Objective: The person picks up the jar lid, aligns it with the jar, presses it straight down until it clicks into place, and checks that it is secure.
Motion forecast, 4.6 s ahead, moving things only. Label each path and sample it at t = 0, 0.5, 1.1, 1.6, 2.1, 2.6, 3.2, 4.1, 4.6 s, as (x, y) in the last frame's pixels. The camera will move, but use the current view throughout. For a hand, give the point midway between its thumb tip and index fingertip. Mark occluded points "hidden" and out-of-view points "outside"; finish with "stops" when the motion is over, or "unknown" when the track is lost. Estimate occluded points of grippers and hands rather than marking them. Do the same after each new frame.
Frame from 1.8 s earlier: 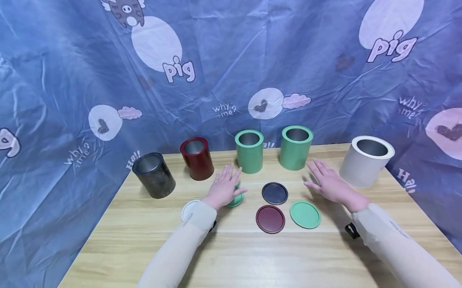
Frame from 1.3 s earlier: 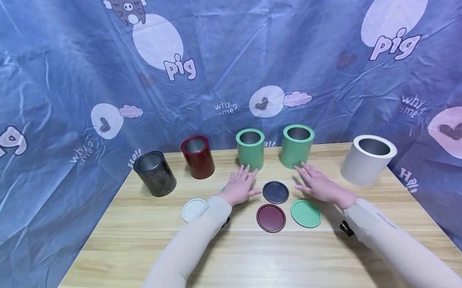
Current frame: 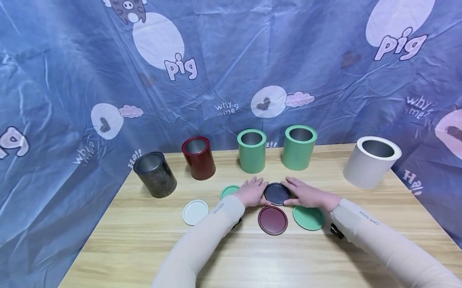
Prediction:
black jar lid: (277, 194) (277, 194) (277, 194) (277, 195) (277, 191) (272, 186) (244, 181) (180, 164) (153, 156)
left hand: (275, 194) (275, 195) (275, 196) (275, 196) (277, 195) (270, 187) (241, 182) (175, 169) (146, 161)
right hand: (288, 194) (288, 195) (288, 196) (288, 196) (287, 194) (282, 186) (255, 180) (192, 162) (165, 153)

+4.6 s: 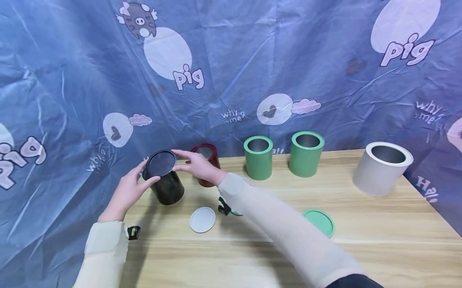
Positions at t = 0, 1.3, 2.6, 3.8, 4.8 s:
black jar lid: (161, 163) (152, 165) (157, 170) stops
right hand: (173, 160) (163, 162) (167, 168) stops

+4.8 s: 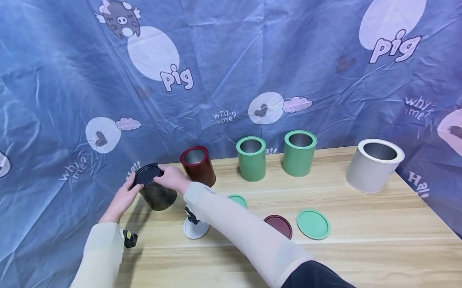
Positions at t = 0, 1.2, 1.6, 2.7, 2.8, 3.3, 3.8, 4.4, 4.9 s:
left hand: (139, 178) (140, 179) (140, 180) (150, 173) (153, 174) (189, 180) (232, 200) (261, 216) (273, 225)
right hand: (157, 172) (156, 173) (157, 173) (178, 169) (188, 171) (238, 185) (264, 194) (284, 213) (290, 226)

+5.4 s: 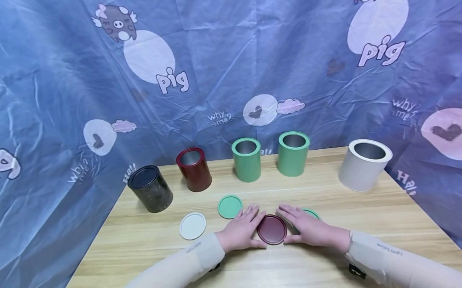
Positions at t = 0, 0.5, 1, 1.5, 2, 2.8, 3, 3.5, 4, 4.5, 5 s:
dark red jar lid: (271, 229) (272, 230) (272, 230) (272, 230) (273, 231) (272, 228) (271, 226) (265, 216) (255, 207) (239, 200) (225, 186)
left hand: (271, 232) (269, 233) (269, 232) (269, 233) (270, 233) (269, 231) (270, 230) (266, 220) (253, 209) (236, 202) (222, 189)
right hand: (285, 228) (285, 230) (284, 231) (284, 231) (284, 232) (284, 228) (282, 226) (278, 217) (269, 206) (253, 198) (240, 184)

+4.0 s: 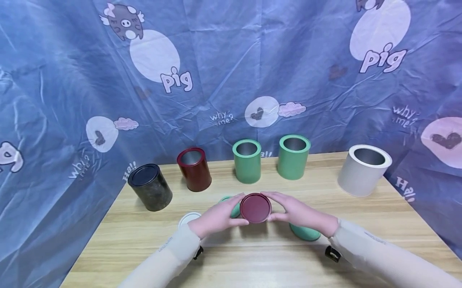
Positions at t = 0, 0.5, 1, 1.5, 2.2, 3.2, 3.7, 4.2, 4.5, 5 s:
dark red jar lid: (255, 208) (240, 200) (226, 186) (209, 170) (196, 157) (189, 152) (191, 155) stops
left hand: (253, 211) (236, 202) (222, 189) (204, 173) (192, 160) (186, 154) (188, 157) stops
right hand: (269, 208) (253, 199) (240, 185) (223, 168) (208, 154) (200, 150) (200, 153) stops

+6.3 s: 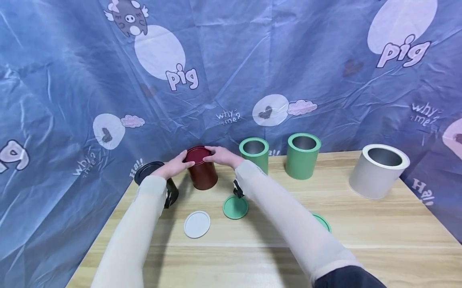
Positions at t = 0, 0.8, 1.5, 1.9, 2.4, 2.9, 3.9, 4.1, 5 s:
right hand: (207, 153) (208, 152) (215, 160) (225, 176) (245, 195) (249, 201) (249, 209) unknown

